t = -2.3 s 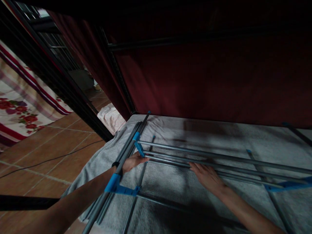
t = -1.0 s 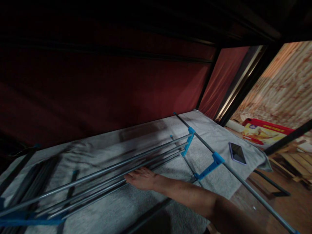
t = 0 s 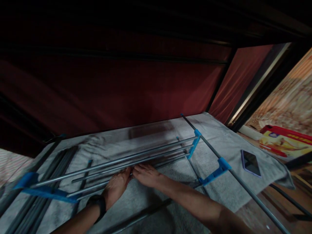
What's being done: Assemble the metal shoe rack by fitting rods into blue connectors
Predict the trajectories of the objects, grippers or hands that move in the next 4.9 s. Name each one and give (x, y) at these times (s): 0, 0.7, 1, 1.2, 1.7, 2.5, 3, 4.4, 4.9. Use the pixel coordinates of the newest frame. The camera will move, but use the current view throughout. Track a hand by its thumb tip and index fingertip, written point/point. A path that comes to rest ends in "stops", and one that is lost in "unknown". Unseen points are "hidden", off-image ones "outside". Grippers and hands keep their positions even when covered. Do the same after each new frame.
set of thin metal rods: (136, 165) (136, 168) (136, 168) (136, 167) (136, 170) (134, 172) (133, 172) (133, 170) (134, 172)
right hand: (134, 176)/(134, 175) (191, 165)/(191, 158) (190, 163)/(189, 158) (190, 163)/(189, 159) (191, 163)/(188, 158) (190, 162)/(186, 159) (189, 163)/(186, 160) (185, 159)/(185, 156) (185, 158)/(183, 154)

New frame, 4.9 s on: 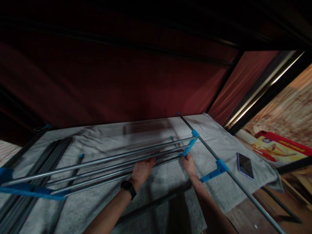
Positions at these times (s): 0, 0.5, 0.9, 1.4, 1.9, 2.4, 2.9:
left hand: (153, 164)/(155, 160) (154, 164)/(159, 159) (181, 155)/(182, 151) (183, 153)/(182, 149) unknown

